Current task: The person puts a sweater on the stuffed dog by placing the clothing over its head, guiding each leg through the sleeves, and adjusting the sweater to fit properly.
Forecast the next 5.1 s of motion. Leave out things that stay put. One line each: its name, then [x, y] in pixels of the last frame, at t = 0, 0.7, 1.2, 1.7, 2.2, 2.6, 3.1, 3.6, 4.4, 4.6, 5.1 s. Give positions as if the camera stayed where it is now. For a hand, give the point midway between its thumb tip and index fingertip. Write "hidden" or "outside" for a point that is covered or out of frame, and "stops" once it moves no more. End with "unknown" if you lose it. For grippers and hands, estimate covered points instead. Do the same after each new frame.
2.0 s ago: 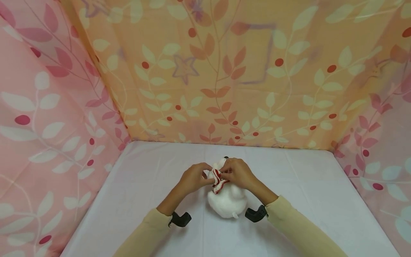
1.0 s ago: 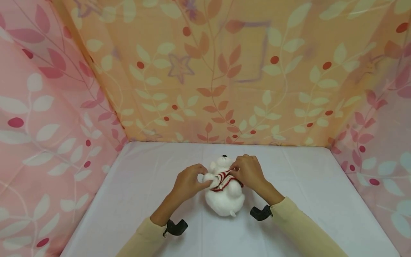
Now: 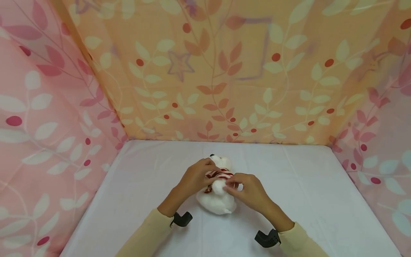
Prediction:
red and white striped sweater: [220, 175] [222, 174] [223, 173] [225, 174] [225, 170] [228, 169] [227, 167] [227, 168] [227, 169] [228, 169] [223, 170]
left hand: [219, 178] [220, 175] [219, 180] [220, 187] [221, 175] [223, 168] [219, 172] [219, 176] [223, 172] [223, 171] [221, 167]
right hand: [224, 189] [218, 179] [223, 176] [229, 173] [229, 170] [227, 167] [228, 165] [231, 167] [233, 171] [232, 171] [224, 175]

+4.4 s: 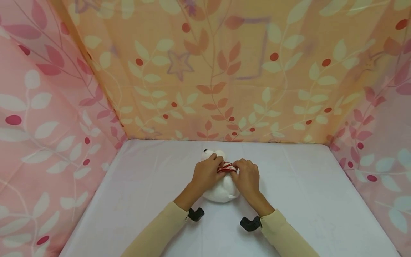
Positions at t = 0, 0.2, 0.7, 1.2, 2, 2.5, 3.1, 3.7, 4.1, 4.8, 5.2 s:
left hand: [223, 171] [223, 170] [220, 166] [219, 167] [214, 174] [216, 176] [218, 175] [219, 174] [220, 175] [220, 170] [205, 170]
right hand: [232, 169] [231, 169] [224, 173] [227, 167] [225, 166] [231, 168] [227, 172] [228, 174] [229, 173] [233, 176] [233, 175]

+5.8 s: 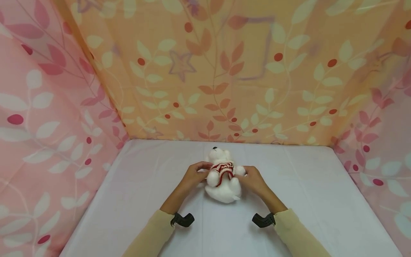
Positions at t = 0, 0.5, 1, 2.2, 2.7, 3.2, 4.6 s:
left hand: [211, 169] [211, 170] [214, 169] [211, 175] [210, 185] [216, 188] [212, 187]
right hand: [234, 176] [240, 169] [235, 165] [244, 175] [242, 191] [240, 190] [245, 195]

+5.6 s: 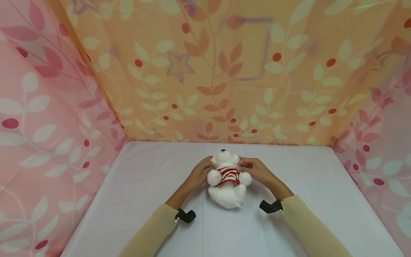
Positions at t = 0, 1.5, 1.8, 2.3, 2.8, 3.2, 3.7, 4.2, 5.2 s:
white stuffed dog: [227, 181] [227, 167] [228, 170] [230, 185] [232, 187] [232, 189] [231, 190] stops
red and white striped sweater: [229, 176] [229, 176] [229, 181] [235, 204] hidden hidden hidden [224, 172] [228, 171]
left hand: [214, 173] [220, 168] [219, 170] [219, 185] [223, 178] [227, 183] [226, 183] [209, 184] [219, 200]
right hand: [236, 169] [236, 165] [237, 168] [241, 189] [241, 178] [234, 179] [238, 176] [249, 198] [241, 203]

